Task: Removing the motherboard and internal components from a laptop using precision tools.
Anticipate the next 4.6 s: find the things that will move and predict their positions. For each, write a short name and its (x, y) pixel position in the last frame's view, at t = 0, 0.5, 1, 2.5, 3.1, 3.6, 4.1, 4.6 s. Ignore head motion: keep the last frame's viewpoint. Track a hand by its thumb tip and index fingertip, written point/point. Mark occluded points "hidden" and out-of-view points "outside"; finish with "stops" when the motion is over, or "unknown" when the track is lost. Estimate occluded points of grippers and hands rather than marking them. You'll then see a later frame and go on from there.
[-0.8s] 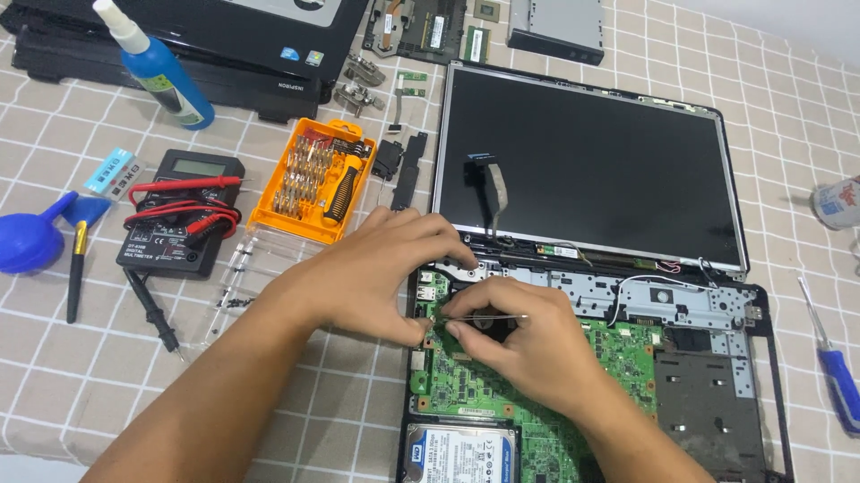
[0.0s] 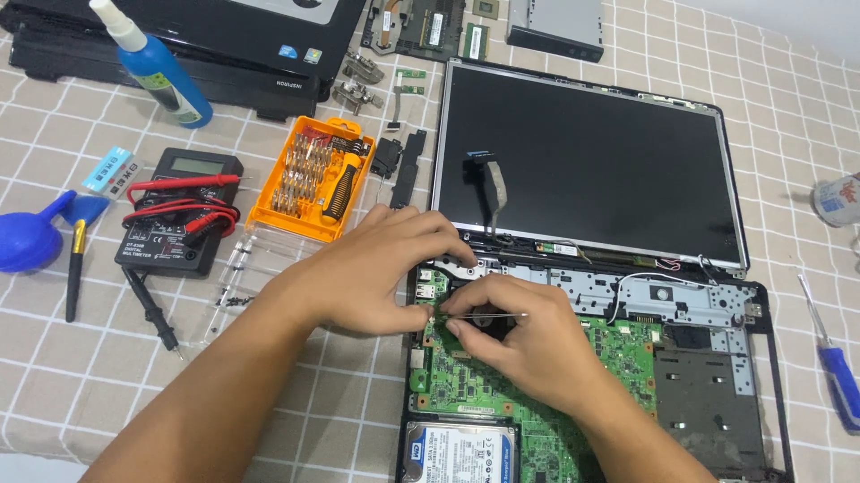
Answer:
left hand: (422, 312)/(469, 267) (423, 314)/(470, 268) (424, 316)/(469, 269) (423, 325)/(472, 268) (430, 328)/(472, 269) (437, 330)/(471, 269) (431, 329)/(471, 270) (429, 331)/(468, 266)

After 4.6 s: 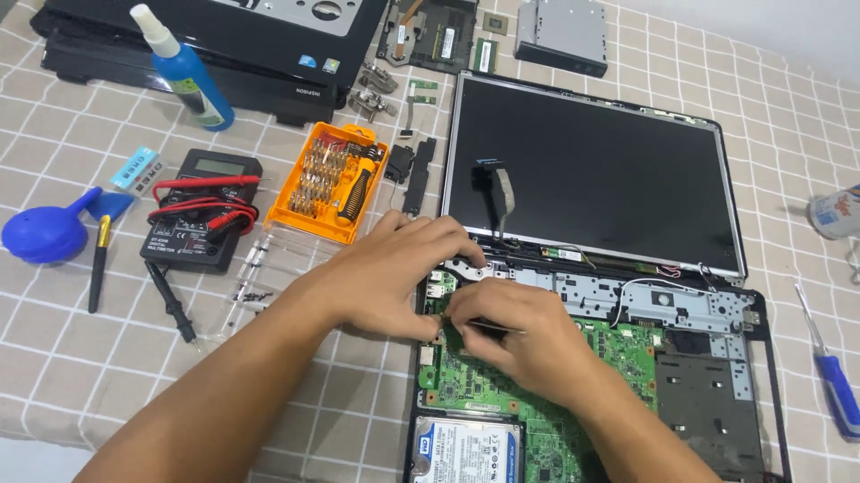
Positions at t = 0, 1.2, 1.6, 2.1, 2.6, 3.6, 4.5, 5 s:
metal tweezers: (489, 326) (523, 300) (562, 278) (581, 273) (584, 288) (527, 326) outside outside
left hand: (438, 329)/(477, 268) (430, 324)/(479, 263) (437, 327)/(448, 309) (439, 324)/(443, 326) (469, 315)/(476, 311) (460, 279)/(464, 250) (454, 279)/(460, 253) (449, 275)/(451, 244)
right hand: (462, 331)/(456, 325) (482, 305)/(486, 300) (519, 273)/(527, 268) (540, 264)/(546, 258) (558, 276)/(533, 293) (496, 314)/(494, 311) outside (848, 461)/outside

